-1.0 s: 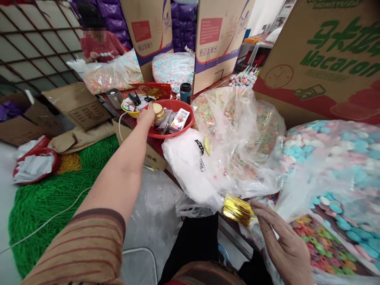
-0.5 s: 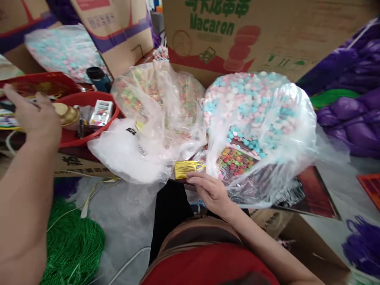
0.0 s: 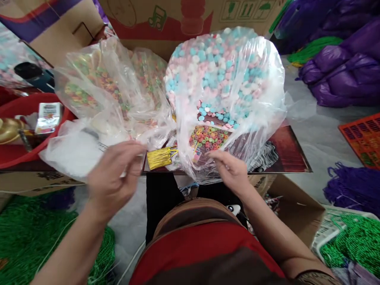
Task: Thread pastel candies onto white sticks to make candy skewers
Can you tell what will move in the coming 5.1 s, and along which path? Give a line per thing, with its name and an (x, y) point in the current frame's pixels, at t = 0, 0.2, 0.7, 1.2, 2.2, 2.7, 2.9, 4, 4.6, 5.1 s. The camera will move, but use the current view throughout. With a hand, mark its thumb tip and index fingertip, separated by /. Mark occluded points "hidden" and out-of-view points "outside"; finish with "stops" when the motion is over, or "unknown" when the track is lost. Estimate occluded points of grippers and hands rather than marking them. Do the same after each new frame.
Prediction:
left hand: (155, 160)/(166, 150) (199, 156)/(208, 151) (207, 153)/(210, 149) (204, 153)/(207, 149) (204, 154)/(208, 149) (210, 157)/(211, 154) (210, 157)/(210, 155) (177, 148)/(181, 142) (158, 149)/(159, 135) (147, 151)/(145, 141)
right hand: (214, 158)/(203, 156) (221, 147)/(214, 145) (225, 152)/(218, 150) (241, 113)/(240, 98) (241, 97)/(239, 96) unknown

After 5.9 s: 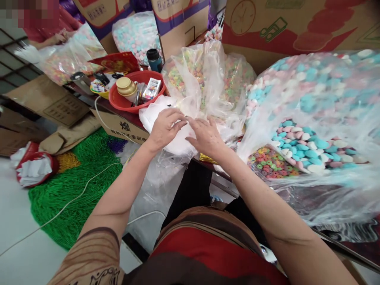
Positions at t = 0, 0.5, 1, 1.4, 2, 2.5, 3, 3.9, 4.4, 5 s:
white plastic bag: (169, 127) (173, 125) (168, 127) (175, 125) (167, 124) (171, 125) (169, 124) (161, 117) (164, 119) (167, 122)
left hand: (184, 120)/(184, 120) (170, 129)/(174, 124) (175, 114)/(178, 115) (178, 123)/(180, 122) (210, 143)/(215, 134) (175, 141)/(169, 142) (179, 119)/(183, 111) (173, 117)/(171, 110) unknown
right hand: (192, 133)/(188, 118) (203, 120)/(204, 103) (175, 132)/(178, 115) (200, 107)/(198, 115) (175, 127)/(167, 130) (193, 133)/(190, 124) (188, 129)/(182, 127) unknown

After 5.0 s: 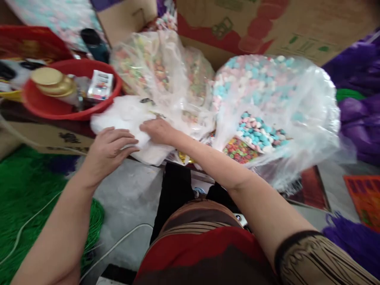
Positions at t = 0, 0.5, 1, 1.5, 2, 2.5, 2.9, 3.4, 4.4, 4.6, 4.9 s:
bundle of white sticks: hidden (146, 121) (163, 98) (204, 114) (259, 146) (291, 173) (289, 175) (287, 174) (271, 167) (280, 168) (286, 178)
left hand: (135, 146)/(134, 142) (122, 155)/(123, 158) (136, 152)/(138, 151) (180, 140)/(169, 114) (227, 160)/(230, 141) (278, 211)/(258, 199) (275, 210)/(261, 202) (280, 204)/(268, 196) (277, 197)/(267, 189) (262, 191)/(257, 184) (246, 181)/(247, 171)
right hand: (146, 132)/(142, 134) (148, 127)/(143, 128) (150, 107)/(154, 99) (191, 114)/(198, 103) (250, 149)/(251, 146) (320, 186)/(283, 166) (315, 182)/(280, 169) (303, 186)/(281, 160) (307, 167)/(295, 169) (314, 176)/(293, 156) (306, 178)/(298, 155)

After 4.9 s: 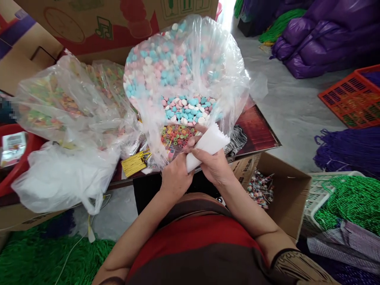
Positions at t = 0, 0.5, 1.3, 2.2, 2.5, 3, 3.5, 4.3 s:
bundle of white sticks: (205, 148) (209, 148) (216, 129) (198, 136) stops
single white stick: hidden hidden hidden hidden hidden hidden (214, 118) (206, 121)
left hand: (189, 165)/(188, 155) (189, 164)/(188, 158) (197, 156)/(200, 149) (200, 156)/(201, 147) (203, 148)/(201, 142) (193, 146)/(195, 146) (192, 107)/(193, 104) (190, 125)/(187, 127)
right hand: (189, 149)/(195, 126) (193, 149)/(198, 133) (207, 121)/(212, 112) (208, 129)/(209, 121) (211, 127)/(209, 123) (216, 118)/(214, 120) (213, 121)/(211, 122) (190, 126)/(191, 128)

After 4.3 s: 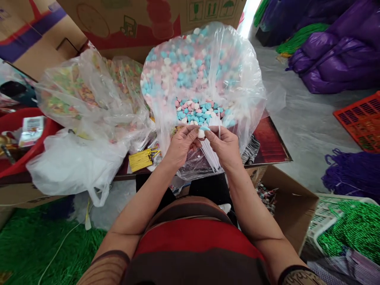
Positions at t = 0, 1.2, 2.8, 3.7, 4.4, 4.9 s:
single white stick: (219, 127) (208, 142) (191, 144) (186, 150) hidden hidden
white and blue macaron candy: (201, 134) (187, 144) (178, 141) (176, 141) (184, 146) (181, 140)
left hand: (203, 129)/(199, 130) (190, 143)/(186, 141) (181, 139)/(177, 138) (181, 144)/(176, 140) (187, 146)/(186, 142) (183, 141)/(181, 136)
right hand: (203, 130)/(203, 131) (193, 142)/(192, 144) (195, 151)/(190, 144) (188, 157)/(183, 148) unknown

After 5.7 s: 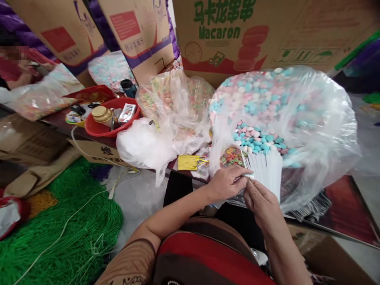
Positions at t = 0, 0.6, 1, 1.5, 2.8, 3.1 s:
single white stick: (248, 173) (264, 170) (266, 169) (259, 171) (238, 165) (246, 170)
white and blue macaron candy: (248, 175) (267, 173) (267, 173) (262, 174) (242, 173) (247, 173)
left hand: (247, 177)/(254, 172) (228, 149)/(229, 150) (224, 151)/(226, 151) (220, 152)/(221, 151) (239, 149)/(231, 149) (249, 163)/(246, 164)
right hand: (245, 177)/(246, 190) (265, 176)/(256, 181) (264, 177)/(255, 182) (259, 178)/(250, 183) (240, 178)/(236, 188) (243, 178)/(238, 183)

